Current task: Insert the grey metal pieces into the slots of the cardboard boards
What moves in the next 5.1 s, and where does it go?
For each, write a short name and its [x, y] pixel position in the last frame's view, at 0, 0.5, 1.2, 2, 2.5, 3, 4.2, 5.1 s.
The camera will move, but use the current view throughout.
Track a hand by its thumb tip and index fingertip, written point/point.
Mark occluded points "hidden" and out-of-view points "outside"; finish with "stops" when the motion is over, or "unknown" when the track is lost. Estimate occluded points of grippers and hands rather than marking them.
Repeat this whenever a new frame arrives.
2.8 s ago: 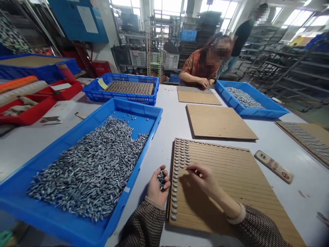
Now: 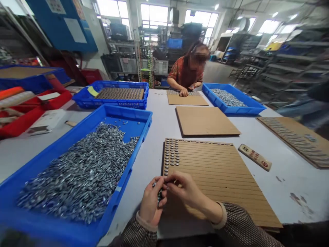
handful of grey metal pieces: [159, 195] [150, 192] [154, 194] [159, 198] [157, 194] [152, 194] [159, 199] [156, 200]
grey oval metal piece: [164, 180] [174, 170] [173, 170] hidden hidden hidden hidden hidden
grey oval metal piece: hidden hidden hidden [162, 183] [175, 179] [178, 170] hidden hidden
grey oval metal piece: hidden hidden hidden hidden hidden hidden [167, 180] [172, 174]
left hand: [163, 178]/[162, 180] [150, 181]/[151, 181] [153, 183]/[156, 180] [162, 184]/[162, 186] [157, 180]/[161, 182] [156, 181]/[156, 181] [159, 184]/[164, 183] [158, 188]/[158, 186]
right hand: [168, 185]/[165, 185] [177, 172]/[175, 173] [176, 172]/[172, 172] [166, 186]/[164, 186] [180, 182]/[176, 182] [181, 171]/[179, 173] [175, 183]/[170, 182] [177, 177]/[172, 176]

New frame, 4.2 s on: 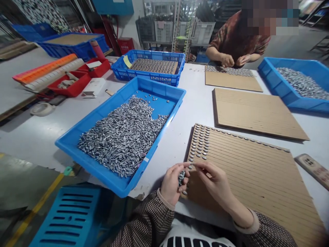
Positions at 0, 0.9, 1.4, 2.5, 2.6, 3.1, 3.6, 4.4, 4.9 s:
handful of grey metal pieces: [181, 178] [177, 178] [182, 178] [174, 176] [175, 177] [177, 178] [181, 181] [173, 178] [175, 181]
grey oval metal piece: [192, 163] [197, 159] hidden hidden hidden hidden hidden hidden hidden
grey oval metal piece: hidden hidden [188, 167] [202, 159] [201, 159] hidden hidden hidden hidden
grey oval metal piece: hidden hidden hidden hidden hidden [187, 168] [187, 171] [196, 163] [196, 161]
left hand: [184, 166]/[187, 165] [181, 168]/[181, 166] [189, 169]/[186, 169] [179, 164]/[179, 162] [179, 165]/[179, 163] [185, 168]/[183, 168] [184, 167]/[186, 170] [176, 167]/[176, 165] [180, 168]/[181, 165]
right hand: [200, 170]/[195, 167] [201, 164]/[195, 161] [193, 172]/[188, 170] [207, 165]/[202, 161] [208, 166]/[202, 161] [200, 170]/[195, 166] [198, 177]/[190, 172] [201, 167]/[196, 165] [200, 166]/[195, 164]

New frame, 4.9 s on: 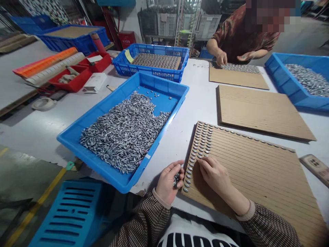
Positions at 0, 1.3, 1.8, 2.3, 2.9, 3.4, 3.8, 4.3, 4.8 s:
handful of grey metal pieces: [176, 178] [168, 168] [174, 176] [176, 180] [179, 182] [173, 177] [173, 178] [176, 180] [181, 182]
grey oval metal piece: hidden hidden hidden hidden [184, 168] [195, 166] [197, 163] hidden hidden
left hand: [182, 165]/[183, 162] [171, 159]/[174, 158] [178, 162]/[177, 164] [182, 168]/[180, 164] [187, 171]/[185, 170] [174, 165]/[175, 163] [175, 164]/[177, 164] [181, 167]/[178, 172] [185, 168]/[185, 175]
right hand: [202, 164]/[197, 162] [212, 170]/[207, 167] [210, 167]/[203, 164] [204, 169]/[198, 166] [191, 175]/[183, 170] [204, 170]/[198, 168] [203, 169]/[197, 166] [189, 173]/[184, 171] [192, 176]/[184, 170]

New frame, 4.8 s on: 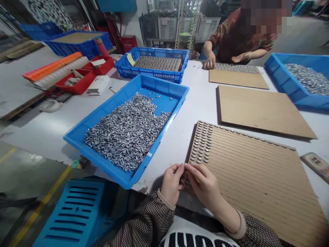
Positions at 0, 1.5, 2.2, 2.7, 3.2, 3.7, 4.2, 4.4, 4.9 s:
handful of grey metal pieces: [181, 178] [177, 177] [177, 176] [170, 169] [173, 174] [178, 180] [182, 182] [169, 169] [174, 176]
grey oval metal piece: hidden hidden [184, 165] [200, 164] [198, 165] [198, 165] hidden hidden hidden
grey oval metal piece: hidden hidden hidden hidden hidden hidden [192, 173] [208, 169] [204, 168]
left hand: [185, 165]/[185, 172] [181, 166]/[179, 166] [185, 167]/[182, 168] [172, 160]/[176, 160] [175, 163]/[177, 162] [184, 168]/[182, 169] [185, 166]/[186, 169] [171, 161]/[174, 158] [178, 165]/[178, 165]
right hand: [192, 173]/[185, 166] [200, 170]/[196, 167] [189, 169]/[185, 168] [204, 170]/[199, 167] [203, 170]/[197, 167] [202, 171]/[197, 168] [198, 176]/[196, 175] [211, 174]/[208, 173] [209, 172]/[203, 170]

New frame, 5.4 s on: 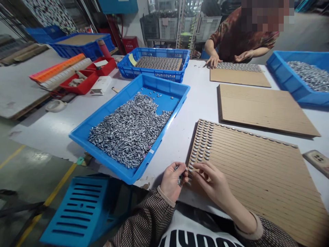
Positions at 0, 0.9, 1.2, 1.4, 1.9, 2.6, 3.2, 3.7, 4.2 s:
handful of grey metal pieces: [180, 176] [170, 167] [174, 170] [173, 171] [174, 173] [176, 172] [179, 173] [178, 174] [169, 162]
grey oval metal piece: hidden hidden hidden hidden hidden [182, 167] [181, 166] [188, 167] [210, 169]
left hand: [186, 164]/[183, 168] [170, 160]/[172, 157] [174, 160]/[175, 158] [173, 157]/[177, 159] [175, 159]/[179, 159] [179, 161]/[181, 166] [178, 159]/[183, 164] [187, 163]/[185, 170] [167, 151]/[170, 153]
right hand: [198, 173]/[194, 169] [203, 170]/[198, 168] [203, 171]/[196, 167] [203, 172]/[196, 167] [201, 170]/[197, 170] [186, 171]/[182, 167] [184, 170]/[183, 171] [192, 169]/[191, 169] [213, 173]/[210, 172]

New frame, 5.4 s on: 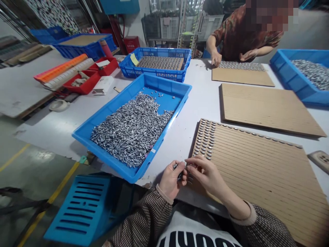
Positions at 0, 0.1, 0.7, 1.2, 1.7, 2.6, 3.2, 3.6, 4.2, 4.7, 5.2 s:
handful of grey metal pieces: [179, 174] [179, 174] [172, 167] [176, 172] [177, 174] [179, 175] [173, 170] [173, 175] [173, 176] [180, 183] [176, 181]
grey oval metal piece: [185, 163] [184, 163] [202, 169] [198, 169] [198, 169] hidden hidden hidden hidden hidden hidden
grey oval metal piece: hidden hidden hidden hidden hidden [183, 165] [204, 172] [205, 172] [205, 172] hidden hidden
grey oval metal piece: hidden hidden hidden hidden hidden hidden hidden hidden hidden [190, 176] [198, 174]
left hand: [184, 162]/[182, 168] [185, 163]/[182, 168] [174, 159]/[177, 157] [177, 160]/[181, 161] [180, 164]/[181, 162] [181, 164]/[181, 165] [173, 159]/[176, 159] [176, 161]/[178, 164] [180, 166]/[179, 167] [189, 173]/[186, 178] [180, 171]/[179, 168]
right hand: [191, 167]/[185, 163] [189, 167]/[185, 165] [207, 173]/[202, 170] [204, 174]/[198, 171] [202, 174]/[198, 171] [188, 169]/[184, 165] [210, 178]/[206, 175] [210, 177]/[205, 174] [210, 177]/[204, 173] [196, 183]/[189, 179] [204, 180]/[198, 176]

